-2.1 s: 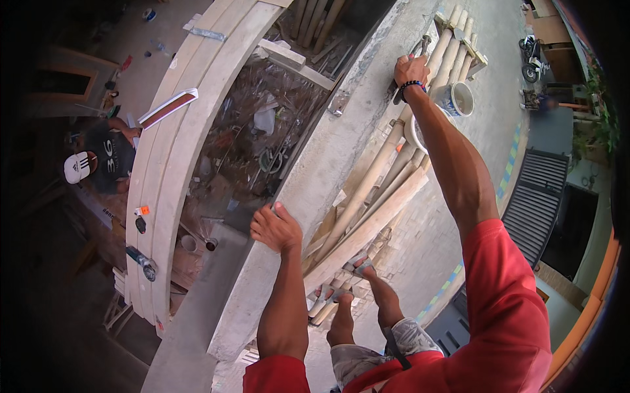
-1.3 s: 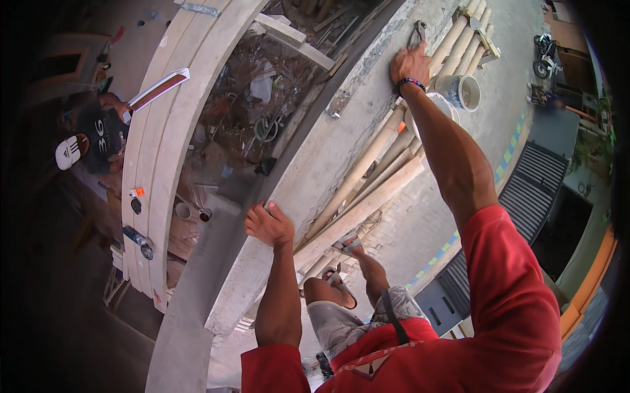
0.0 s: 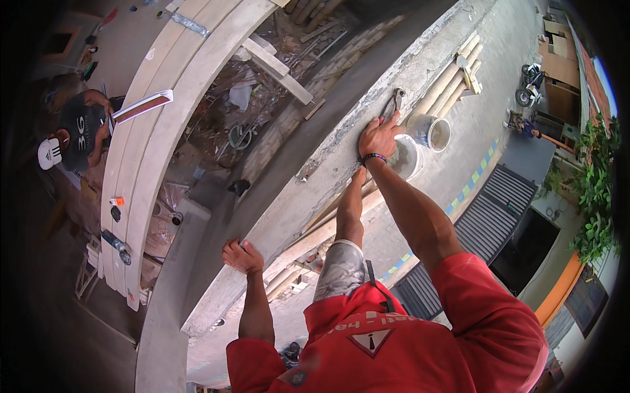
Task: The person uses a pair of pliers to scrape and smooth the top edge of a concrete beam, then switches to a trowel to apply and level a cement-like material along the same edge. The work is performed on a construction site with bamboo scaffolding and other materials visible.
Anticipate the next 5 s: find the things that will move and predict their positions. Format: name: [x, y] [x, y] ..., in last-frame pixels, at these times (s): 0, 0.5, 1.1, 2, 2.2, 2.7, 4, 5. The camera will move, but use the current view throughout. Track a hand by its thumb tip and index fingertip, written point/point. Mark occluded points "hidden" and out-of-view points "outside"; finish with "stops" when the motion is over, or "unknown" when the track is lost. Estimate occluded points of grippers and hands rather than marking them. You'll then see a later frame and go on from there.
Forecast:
metal pincer pliers: [392, 107] [387, 108] [384, 109] [384, 110] [385, 109] [431, 101] [436, 61] [436, 59]
left hand: [246, 239]/[237, 240] [241, 240]/[232, 242] [228, 237]/[215, 246] [235, 230]/[229, 242] [235, 229]/[230, 240] [235, 231]/[231, 241] [237, 238]/[231, 248] [237, 239]/[231, 249]
right hand: [376, 120]/[400, 114] [371, 121]/[395, 114] [367, 124]/[392, 116] [368, 123]/[391, 116] [369, 123]/[393, 115] [416, 111]/[438, 106] [426, 67]/[439, 64] [426, 67]/[438, 64]

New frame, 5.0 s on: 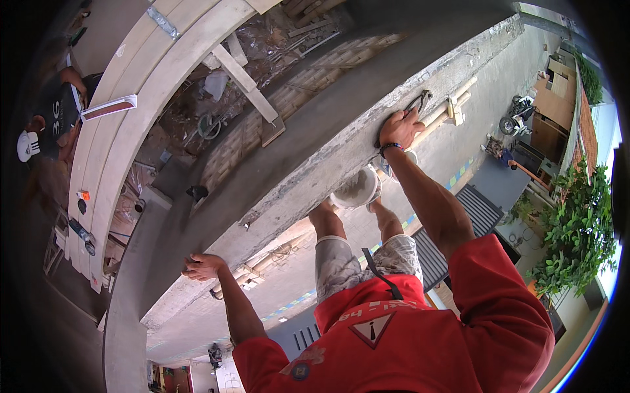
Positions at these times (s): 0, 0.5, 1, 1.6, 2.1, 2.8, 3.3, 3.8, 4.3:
metal pincer pliers: [416, 105] [417, 103] [416, 102] [408, 101] [403, 101] [489, 49] stops
left hand: [190, 254]/[184, 260] [188, 253]/[182, 258] [186, 249]/[180, 255] [311, 164]/[286, 154] [330, 123]/[320, 124] [320, 129]/[308, 132] [316, 135]/[303, 140] [316, 138]/[302, 143] [311, 143]/[297, 150]
right hand: [401, 112]/[418, 109] [400, 112]/[416, 107] [399, 110]/[415, 105] [388, 108]/[404, 103] [387, 115]/[399, 104] [480, 49]/[484, 51] stops

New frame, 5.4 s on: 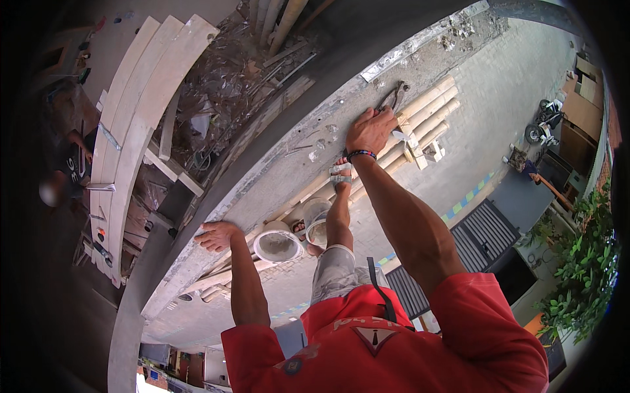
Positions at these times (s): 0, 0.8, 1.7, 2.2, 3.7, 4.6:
metal pincer pliers: [391, 100] [393, 103] [392, 100] [451, 141] [412, 56] [414, 59]
left hand: [201, 225]/[195, 240] [204, 226]/[198, 241] [226, 187]/[214, 206] stops
right hand: [370, 110]/[385, 109] [373, 110]/[389, 109] [368, 108]/[381, 105] [457, 141]/[449, 137] [434, 67]/[436, 59] [455, 67]/[449, 63]

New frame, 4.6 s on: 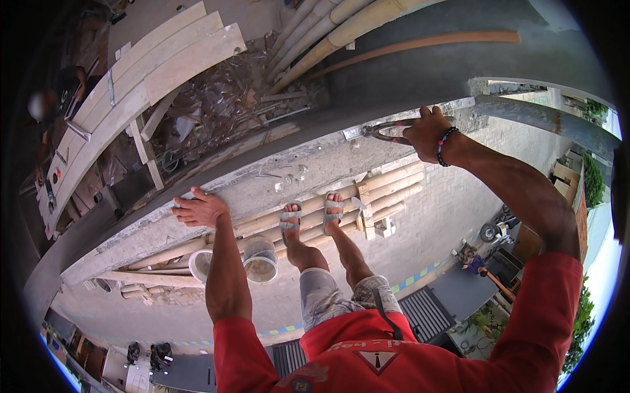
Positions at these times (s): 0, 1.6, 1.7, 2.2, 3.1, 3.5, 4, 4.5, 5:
metal pincer pliers: [392, 131] [394, 184] [392, 183] [385, 167] [395, 173] [410, 156] [392, 160] [422, 160] [421, 151]
left hand: [192, 186]/[173, 200] [195, 183]/[176, 197] [194, 183]/[175, 197] [287, 173]/[277, 164] [350, 165]/[350, 162] [352, 165]/[350, 153] [355, 167]/[353, 152] [354, 164]/[352, 158] [374, 160]/[375, 156]
right hand: [423, 145]/[420, 141] [414, 208]/[414, 202] [411, 207]/[411, 201] [400, 188]/[402, 186] [420, 195]/[415, 191] [434, 179]/[431, 175] [417, 181]/[415, 176] [434, 183]/[436, 178] [438, 170]/[439, 165]

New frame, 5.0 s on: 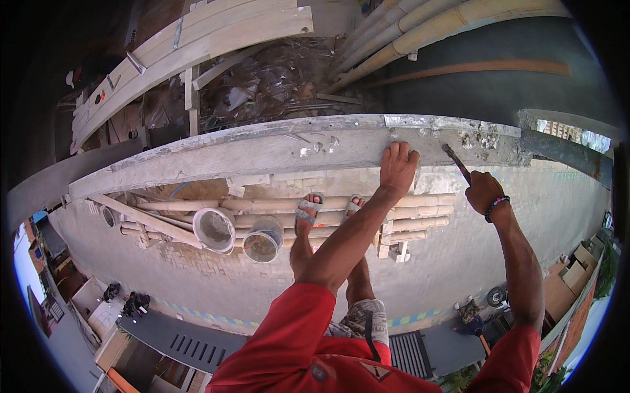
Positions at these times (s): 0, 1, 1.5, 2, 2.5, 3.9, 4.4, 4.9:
metal pincer pliers: [459, 165] [456, 164] [467, 172] [528, 145] [525, 139] [520, 134] [523, 167] [447, 179]
left hand: [410, 162]/[411, 157] [407, 136]/[393, 110] [393, 140]/[383, 118] [393, 140]/[382, 120] [393, 140]/[383, 120] [389, 135]/[381, 116] [392, 138]/[382, 118] [394, 140]/[389, 118]
right hand: [472, 189]/[474, 185] [469, 184]/[468, 187] [487, 194]/[482, 188] [538, 159]/[538, 160] [538, 151]/[539, 154] [530, 151]/[529, 148] [527, 196]/[523, 189] [452, 213]/[451, 202]

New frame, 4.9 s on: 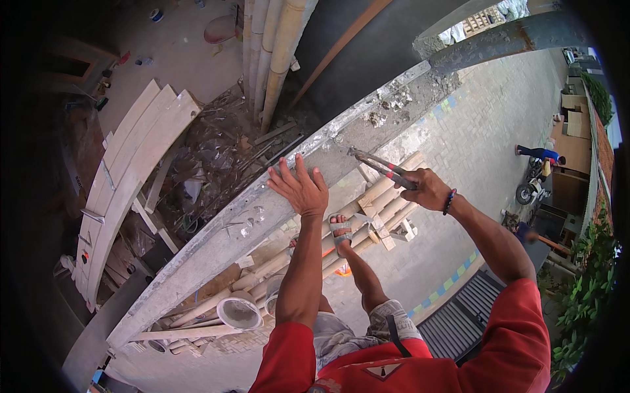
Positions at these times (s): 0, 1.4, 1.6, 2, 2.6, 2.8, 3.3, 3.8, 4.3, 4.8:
metal pincer pliers: [382, 168] [377, 166] [377, 163] [377, 163] [373, 166] [371, 165] [371, 165] [368, 164] [369, 164] hidden
thin cement-stained wooden strip: [361, 107] [361, 107] [361, 107] [361, 107] [360, 108] [360, 108] [351, 101] [314, 106] [297, 118] [274, 127]
left hand: [314, 170]/[295, 156] [319, 170]/[317, 168] [290, 205]/[286, 198] [254, 229]/[237, 224] [303, 166]/[291, 154] [301, 166]/[290, 155] [287, 155]/[279, 147] [268, 151]/[257, 142] [276, 136]/[268, 124] [263, 117]/[251, 123]
right hand: [405, 195]/[399, 186] [400, 179]/[403, 177] [401, 175]/[404, 173] [398, 176]/[401, 173] [382, 177]/[390, 180] [379, 175]/[389, 179] stops

